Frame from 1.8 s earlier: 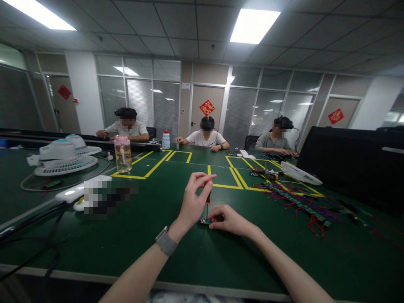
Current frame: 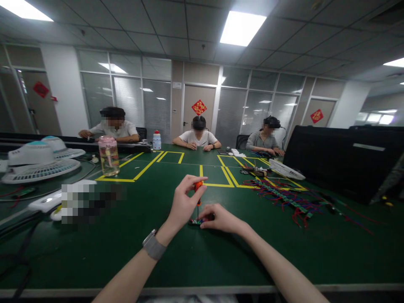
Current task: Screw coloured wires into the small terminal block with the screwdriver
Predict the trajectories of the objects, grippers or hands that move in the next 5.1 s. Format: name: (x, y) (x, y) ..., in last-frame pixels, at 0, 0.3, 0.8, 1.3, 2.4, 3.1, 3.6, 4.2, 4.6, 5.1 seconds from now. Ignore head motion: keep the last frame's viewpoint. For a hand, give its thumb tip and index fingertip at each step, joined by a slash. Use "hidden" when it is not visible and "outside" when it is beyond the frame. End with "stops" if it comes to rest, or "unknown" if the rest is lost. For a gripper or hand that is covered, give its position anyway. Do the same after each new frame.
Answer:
left hand: (205, 186)/(207, 179) (202, 183)/(207, 173) (205, 186)/(207, 178) (202, 184)/(206, 177) (202, 184)/(208, 174) (198, 181)/(202, 173) (197, 181)/(203, 171) (202, 184)/(204, 175) stops

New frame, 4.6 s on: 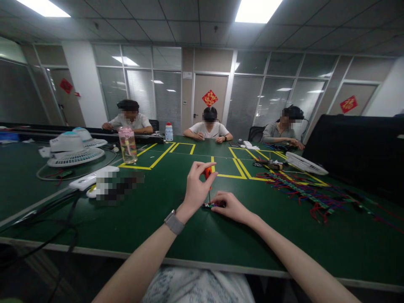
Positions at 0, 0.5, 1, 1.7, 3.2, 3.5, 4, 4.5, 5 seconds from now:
left hand: (216, 172)/(216, 163) (215, 171)/(215, 163) (212, 170)/(216, 160) (218, 175)/(218, 164) (211, 170)/(217, 160) (217, 174)/(219, 165) (214, 171)/(215, 162) (209, 168)/(214, 160) (208, 168)/(212, 159)

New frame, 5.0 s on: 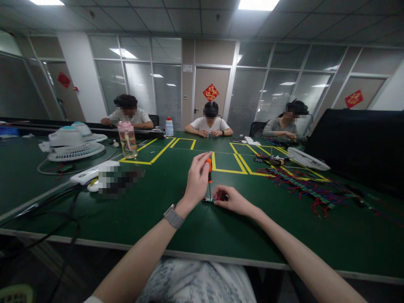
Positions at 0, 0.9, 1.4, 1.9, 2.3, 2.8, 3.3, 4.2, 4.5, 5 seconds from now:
left hand: (209, 163)/(214, 153) (213, 166)/(217, 154) (217, 167)/(219, 157) (217, 167)/(217, 159) (219, 169)/(219, 159) (212, 164)/(212, 155) (215, 165)/(216, 159) (220, 169)/(222, 162) (215, 166)/(219, 155) (215, 165)/(217, 157)

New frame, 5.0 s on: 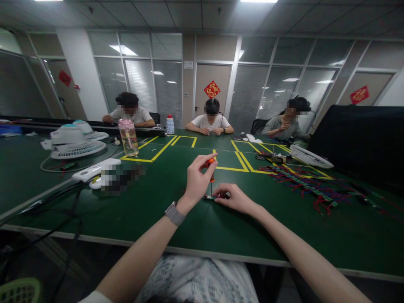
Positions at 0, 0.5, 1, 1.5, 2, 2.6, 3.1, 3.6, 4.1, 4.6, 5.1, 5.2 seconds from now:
left hand: (216, 163)/(218, 155) (218, 165)/(219, 156) (217, 164)/(218, 155) (210, 161)/(217, 151) (212, 162)/(219, 151) (217, 164)/(218, 155) (215, 163)/(219, 157) (212, 161)/(218, 153) (211, 161)/(218, 151) (213, 162)/(217, 152) (215, 163)/(213, 156) (211, 160)/(209, 153)

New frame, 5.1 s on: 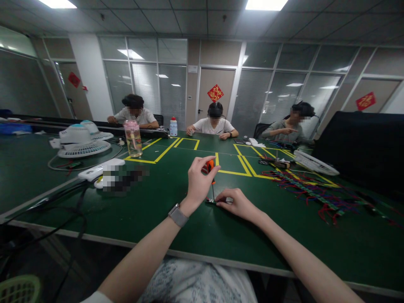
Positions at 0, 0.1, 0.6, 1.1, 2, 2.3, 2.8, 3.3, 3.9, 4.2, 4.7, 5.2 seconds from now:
orange-handled screwdriver: (212, 178) (211, 178) (198, 188) (200, 193) (200, 193) (203, 194) (194, 181) (184, 168) (193, 172) (199, 177) stops
small terminal block with coloured wires: (213, 202) (213, 202) (214, 202) (213, 202) (214, 203) (218, 201) (217, 200) (224, 208) (362, 244) (362, 238) (359, 238) (358, 238)
left hand: (218, 167)/(217, 159) (214, 164)/(213, 157) (212, 200)/(210, 191) (208, 204)/(209, 202) (209, 203)/(211, 197) (217, 201)/(214, 196) (197, 158)/(195, 167) (194, 159)/(195, 167) (205, 167)/(202, 174) (211, 173)/(207, 179) stops
right hand: (218, 204)/(215, 204) (218, 204)/(215, 204) (218, 204)/(214, 204) (217, 203)/(215, 205) (225, 195)/(226, 198) (227, 193)/(228, 196) (220, 196)/(222, 199) (231, 211)/(231, 214) (377, 259)/(373, 253) (379, 252)/(374, 246) (373, 250)/(373, 249) (369, 249)/(370, 248)

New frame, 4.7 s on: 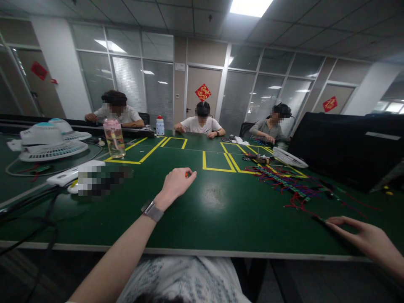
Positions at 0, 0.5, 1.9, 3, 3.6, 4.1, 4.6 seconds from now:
small terminal block with coloured wires: (319, 219) (319, 219) (317, 218) (320, 219) (322, 220) (323, 220) (334, 227)
right hand: (328, 226)/(328, 226) (325, 227)/(327, 225) (325, 223)/(325, 224) (335, 230)/(328, 224) (326, 223)/(327, 223) (316, 218)/(327, 227) (330, 230)/(335, 227)

